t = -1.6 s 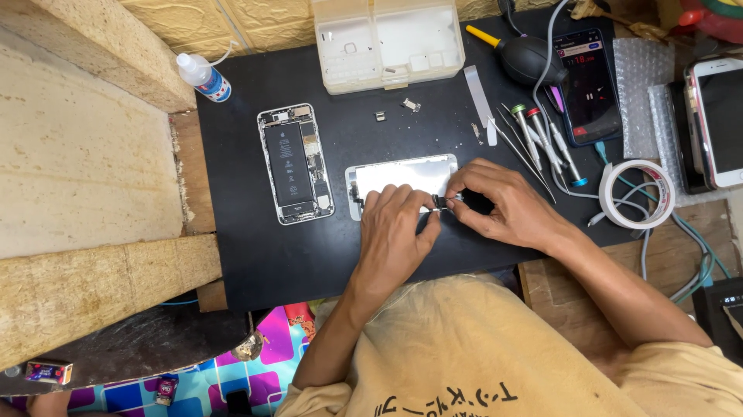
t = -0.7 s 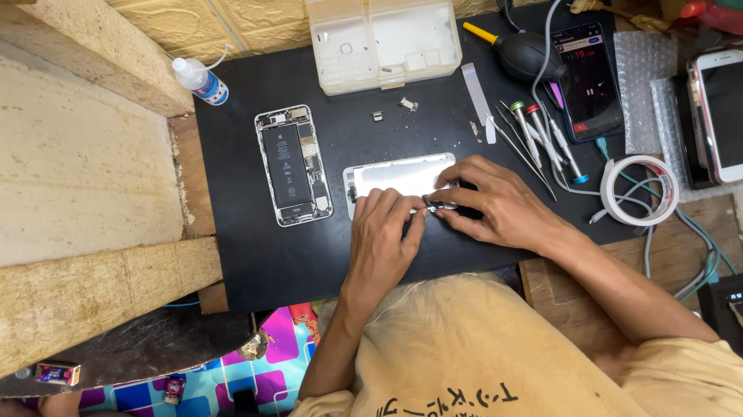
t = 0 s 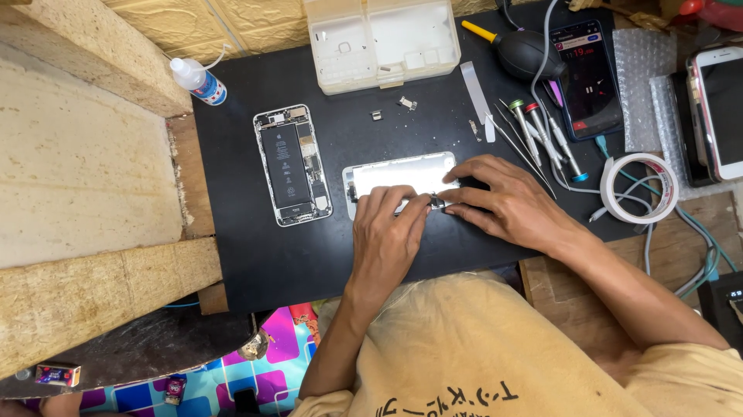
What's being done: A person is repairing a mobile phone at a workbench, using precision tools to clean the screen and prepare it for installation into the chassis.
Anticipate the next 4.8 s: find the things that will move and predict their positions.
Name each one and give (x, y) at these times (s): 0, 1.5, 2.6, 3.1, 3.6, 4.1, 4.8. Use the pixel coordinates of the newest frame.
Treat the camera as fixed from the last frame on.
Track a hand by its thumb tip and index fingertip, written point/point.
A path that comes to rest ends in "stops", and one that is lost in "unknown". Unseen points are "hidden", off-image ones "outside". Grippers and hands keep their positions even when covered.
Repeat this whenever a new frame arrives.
right hand: (448, 208)/(446, 199) (445, 206)/(443, 199) (434, 203)/(432, 194) (435, 210)/(430, 199) stops

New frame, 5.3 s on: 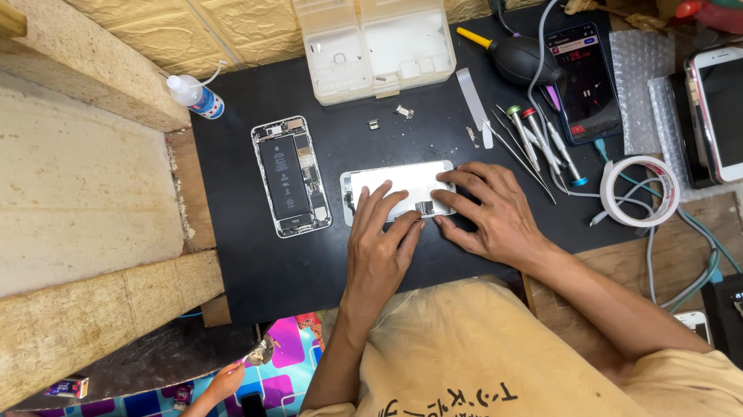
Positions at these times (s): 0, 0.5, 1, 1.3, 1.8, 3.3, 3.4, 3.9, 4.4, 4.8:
white phone screen assembly with metal backplate: (398, 192) (397, 193) (395, 194) (397, 193) (397, 193) (399, 195) (399, 195) (400, 198) (392, 201) (380, 198)
left hand: (423, 221)/(420, 213) (422, 223)/(419, 215) (421, 223)/(419, 216) (422, 222)/(419, 214) (423, 222)/(421, 214) (436, 255)/(416, 227) (439, 269)/(424, 244) (431, 281)/(421, 237) (404, 253)/(352, 211) (387, 242)/(346, 194)
right hand: (436, 215)/(433, 195) (436, 214)/(433, 197) (436, 214)/(434, 198) (436, 214)/(434, 198) (437, 213)/(435, 199) (433, 222)/(435, 166) (434, 222)/(433, 166) (435, 226)/(439, 179) (414, 249)/(432, 198) (414, 251)/(413, 225)

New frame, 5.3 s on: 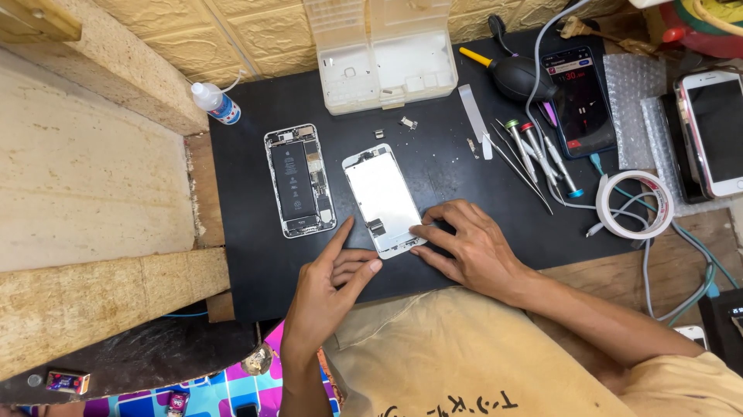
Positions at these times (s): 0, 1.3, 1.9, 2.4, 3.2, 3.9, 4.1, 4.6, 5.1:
left hand: (377, 264)/(352, 216) (420, 261)/(408, 238) (416, 258)/(408, 239) stops
right hand: (413, 249)/(412, 230) (420, 246)/(417, 240) (422, 246)/(419, 243) (429, 238)/(426, 231) (469, 147)/(468, 141) (529, 156)/(527, 153) (491, 191)/(487, 184) (429, 243)/(424, 234) (403, 213)/(392, 183)

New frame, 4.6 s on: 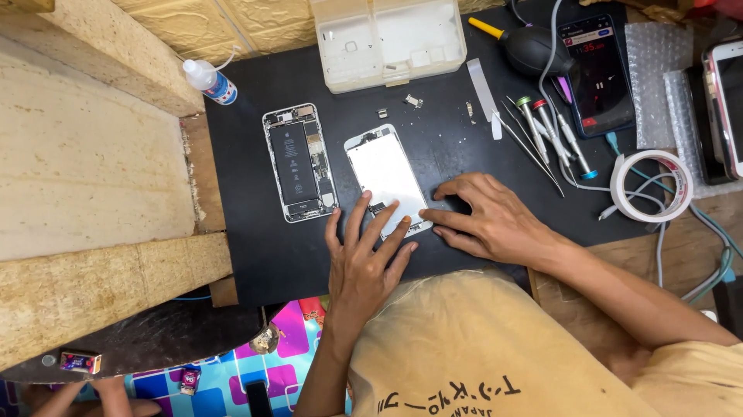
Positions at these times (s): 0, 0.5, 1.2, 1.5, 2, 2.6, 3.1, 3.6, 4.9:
right hand: (435, 227)/(430, 218) (408, 196)/(397, 165) (379, 187)/(363, 163) (374, 155)/(367, 149) (369, 154)/(362, 148) (368, 146)/(362, 144) (354, 143)/(355, 141) (352, 141)/(347, 140) (352, 147)/(350, 144)

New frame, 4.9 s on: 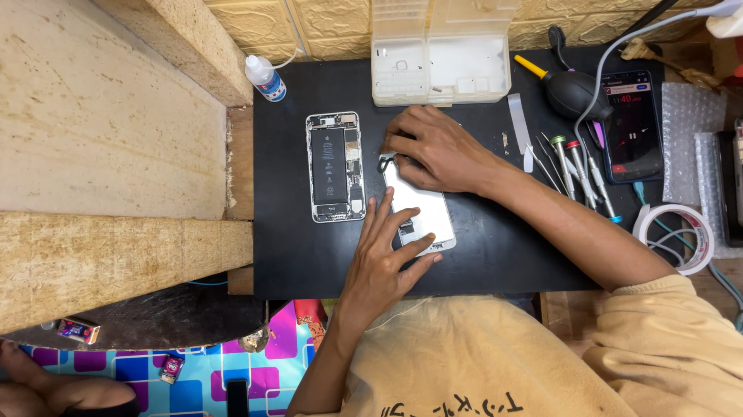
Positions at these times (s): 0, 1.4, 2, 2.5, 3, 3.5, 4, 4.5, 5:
left hand: (442, 256)/(434, 241) (445, 259)/(433, 241) (443, 258)/(433, 243) (437, 255)/(433, 242) (437, 252)/(435, 240) (437, 252)/(443, 237) (435, 253)/(450, 234) (430, 252)/(460, 236) (434, 250)/(461, 234)

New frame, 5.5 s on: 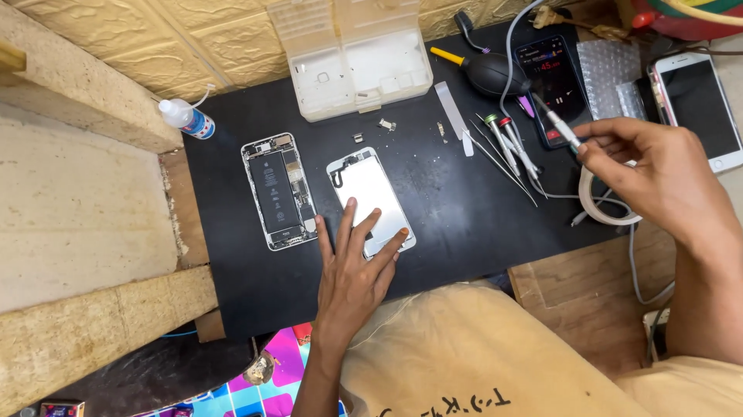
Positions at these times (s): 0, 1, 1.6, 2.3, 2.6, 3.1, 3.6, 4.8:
silver precision screwdriver with blue cap: (560, 125) (485, 131) (490, 131) (474, 136) (474, 136) (469, 145) (461, 192) (455, 210)
right hand: (581, 155)/(571, 139) (480, 138)/(519, 92) (482, 137)/(530, 95) (469, 144)/(506, 96) (469, 144)/(507, 95) (465, 150)/(498, 104) (470, 197)/(475, 184) (465, 207)/(453, 206)

